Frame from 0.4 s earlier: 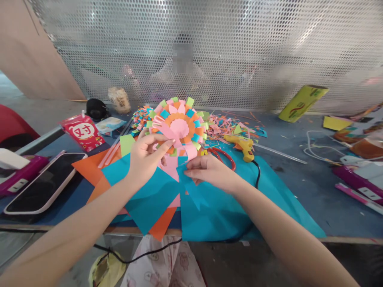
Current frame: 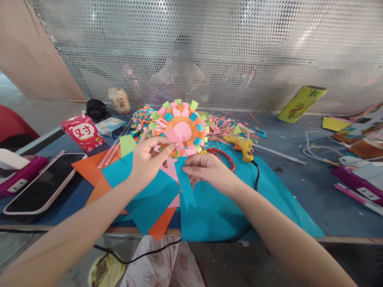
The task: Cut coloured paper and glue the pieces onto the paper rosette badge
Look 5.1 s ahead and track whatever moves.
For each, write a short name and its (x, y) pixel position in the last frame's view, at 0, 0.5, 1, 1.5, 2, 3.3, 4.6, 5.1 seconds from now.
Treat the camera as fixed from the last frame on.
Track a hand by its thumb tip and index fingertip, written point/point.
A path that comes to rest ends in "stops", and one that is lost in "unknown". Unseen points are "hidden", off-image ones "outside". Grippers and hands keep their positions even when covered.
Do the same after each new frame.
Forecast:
blue paper ribbon strip: (185, 182) (188, 174) (190, 168) (190, 169) hidden hidden hidden hidden
left hand: (175, 144)/(173, 147) (177, 149)/(176, 149) (180, 155)/(182, 153) (176, 151)/(181, 142) (175, 148)/(177, 136) (175, 147)/(176, 138) (180, 150)/(176, 138) (181, 150)/(174, 138)
right hand: (177, 172)/(186, 173) (179, 161)/(186, 162) (186, 154)/(189, 160) (188, 159)/(187, 156) (189, 154)/(192, 156) (184, 161)/(189, 157) (180, 162)/(183, 158) (179, 163)/(180, 159)

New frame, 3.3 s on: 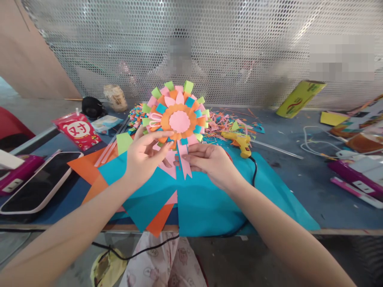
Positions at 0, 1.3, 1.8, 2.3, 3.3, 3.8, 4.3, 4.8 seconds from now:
left hand: (171, 144)/(172, 135) (176, 147)/(172, 134) (177, 147)/(169, 134) (178, 147)/(170, 136) (179, 146)/(165, 138) (180, 149)/(165, 138) (178, 147)/(165, 138) (176, 146)/(165, 138)
right hand: (180, 158)/(185, 153) (175, 158)/(180, 154) (175, 160)/(176, 155) (174, 160)/(175, 157) (174, 158)/(180, 157) (174, 154)/(180, 155) (177, 152)/(182, 154) (182, 147)/(191, 154)

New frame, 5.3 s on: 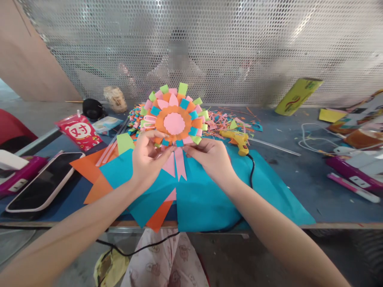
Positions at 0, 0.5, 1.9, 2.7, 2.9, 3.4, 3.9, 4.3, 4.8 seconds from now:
right hand: (182, 147)/(187, 153) (174, 155)/(182, 153) (179, 149)/(179, 152) (179, 151)/(182, 151) (179, 151)/(181, 151) (178, 149)/(180, 150) (174, 156)/(180, 149) (174, 149)/(178, 149) (171, 150)/(177, 148)

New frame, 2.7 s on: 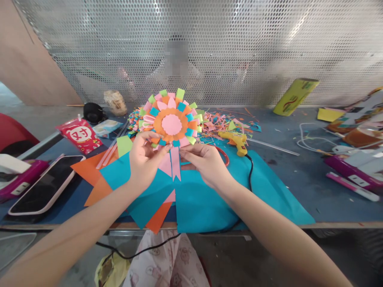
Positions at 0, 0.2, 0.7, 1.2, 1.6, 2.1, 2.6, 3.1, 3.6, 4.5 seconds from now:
right hand: (177, 152)/(180, 153) (177, 152)/(179, 153) (176, 150)/(178, 151) (172, 157)/(178, 151) (172, 150)/(177, 150) (169, 152)/(176, 150) (168, 157)/(178, 153) (170, 157)/(177, 155) (172, 153)/(178, 154) (176, 151)/(187, 137)

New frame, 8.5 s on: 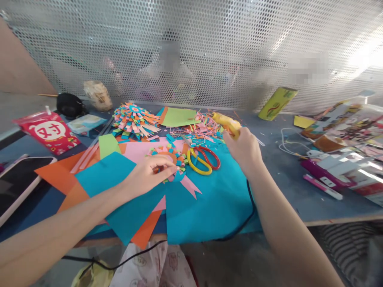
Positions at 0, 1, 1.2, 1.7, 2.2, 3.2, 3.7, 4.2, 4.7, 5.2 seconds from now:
yellow hot glue gun: (230, 125) (196, 137) (196, 136) (194, 136) (198, 133) (204, 131) (198, 136) (203, 131) (240, 110) (230, 118)
thin pink paper scrap: hidden hidden hidden (176, 141) (180, 134) (175, 147) (178, 127) (186, 121) (226, 99) hidden
left hand: (177, 168)/(177, 175) (195, 145)/(191, 148) (188, 140)/(191, 147) (190, 144)/(190, 148) (184, 133)/(179, 142) (176, 129)/(173, 141) (171, 129)/(175, 136) (168, 127)/(166, 133) (200, 118)/(200, 115) (180, 130)/(186, 128)
right hand: (224, 131)/(232, 134) (195, 147)/(208, 151) (197, 147)/(208, 149) (189, 152)/(201, 148) (194, 146)/(208, 147) (199, 143)/(213, 146) (201, 145)/(208, 153) (207, 140)/(214, 150) (237, 122)/(240, 135) (226, 129)/(235, 136)

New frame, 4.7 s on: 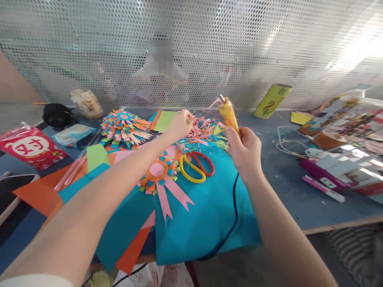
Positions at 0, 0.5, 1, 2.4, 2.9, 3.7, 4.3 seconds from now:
yellow hot glue gun: (229, 115) (220, 123) (202, 138) (200, 145) (200, 144) (184, 167) (182, 171)
left hand: (192, 122)/(192, 119) (171, 136)/(178, 133) (166, 226)/(166, 201) (164, 205)/(171, 213) (164, 213)/(174, 214) (157, 173)/(155, 172) (157, 174)/(156, 172)
right hand: (227, 126)/(232, 140) (217, 134)/(227, 141) (204, 157)/(206, 139) (206, 163)/(208, 146) (206, 162)/(209, 147) (192, 174)/(190, 167) (193, 173)/(192, 172)

